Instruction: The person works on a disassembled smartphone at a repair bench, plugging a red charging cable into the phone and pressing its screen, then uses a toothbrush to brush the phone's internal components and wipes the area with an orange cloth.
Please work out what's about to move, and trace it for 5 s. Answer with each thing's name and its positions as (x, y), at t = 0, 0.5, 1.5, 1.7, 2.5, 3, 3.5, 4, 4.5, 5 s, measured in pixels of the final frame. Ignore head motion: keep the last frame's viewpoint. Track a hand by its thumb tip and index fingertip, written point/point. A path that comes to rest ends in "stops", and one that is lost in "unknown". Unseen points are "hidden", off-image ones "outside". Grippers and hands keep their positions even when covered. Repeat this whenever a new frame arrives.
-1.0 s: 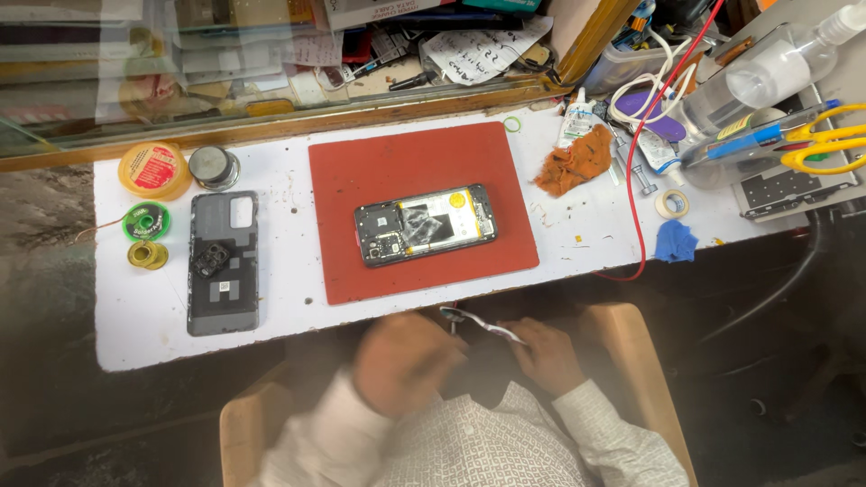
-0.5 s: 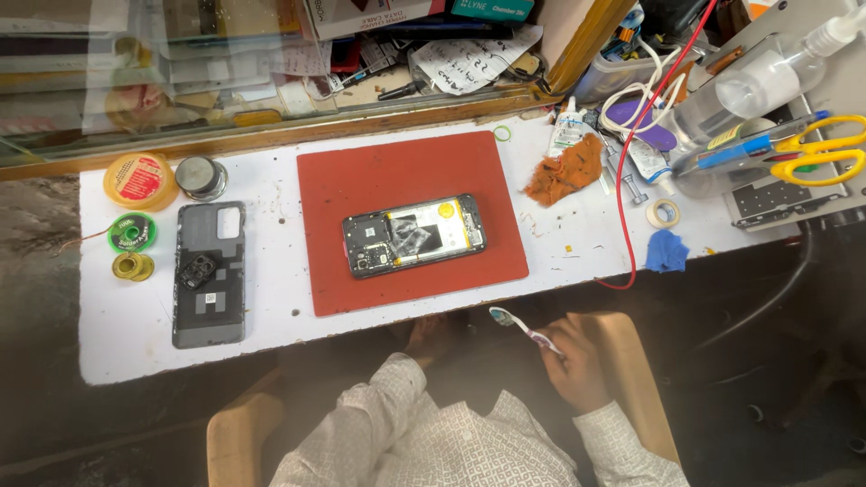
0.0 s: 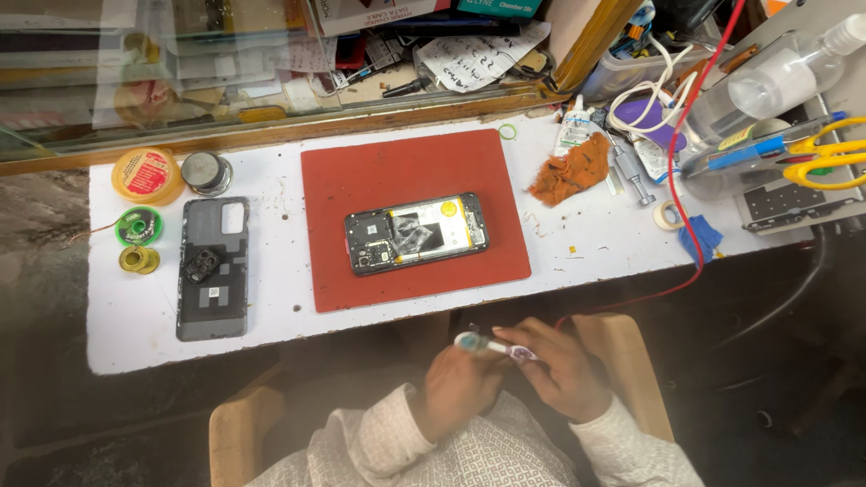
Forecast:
white and purple toothbrush: (501, 348) (535, 197) (526, 183) (528, 183) (492, 219) (501, 205) (499, 210) (498, 219) (597, 211) (393, 242)
left hand: (501, 364)/(513, 351) (395, 283)/(389, 268) (350, 261)/(340, 238) (350, 261)/(339, 238) (355, 266)/(341, 229) (355, 264)/(337, 222) (353, 263)/(336, 224) (347, 260)/(336, 212) (336, 254)/(304, 206) (386, 279)/(319, 196)
right hand: (511, 359)/(494, 328) (542, 217)/(545, 205) (524, 205)/(525, 193) (527, 204)/(526, 194) (509, 226)/(500, 208) (502, 222)/(503, 205) (503, 224)/(502, 207) (501, 226)/(495, 208) (564, 200)/(563, 185) (452, 274)/(425, 248)

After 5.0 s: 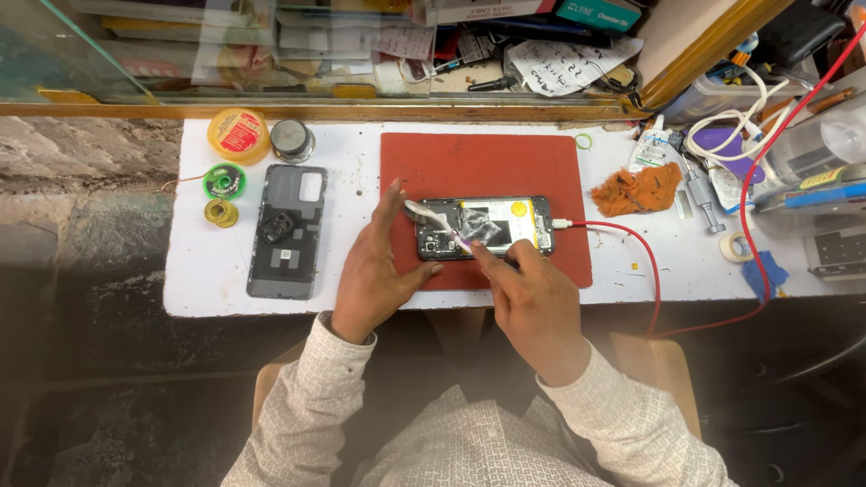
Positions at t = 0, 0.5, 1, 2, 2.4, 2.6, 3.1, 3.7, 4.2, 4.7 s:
white and purple toothbrush: (453, 234) (516, 181) (468, 271) (481, 272) (505, 274) (680, 217) (649, 206) (618, 180) (604, 183) (603, 182)
left hand: (437, 270)/(391, 178) (443, 271)/(396, 178) (441, 277)/(400, 180) (432, 279)/(408, 186) (439, 289)/(405, 188) (430, 279)/(397, 189) (408, 265)/(385, 195) (403, 260)/(383, 197) stops
right hand: (505, 275)/(484, 245) (546, 252)/(525, 213) (509, 322)/(491, 284) (510, 330)/(500, 296) (542, 321)/(546, 307) (682, 255)/(690, 226) (703, 232)/(716, 215) (612, 208)/(612, 199) (609, 203)/(617, 201) (608, 199)/(610, 193)

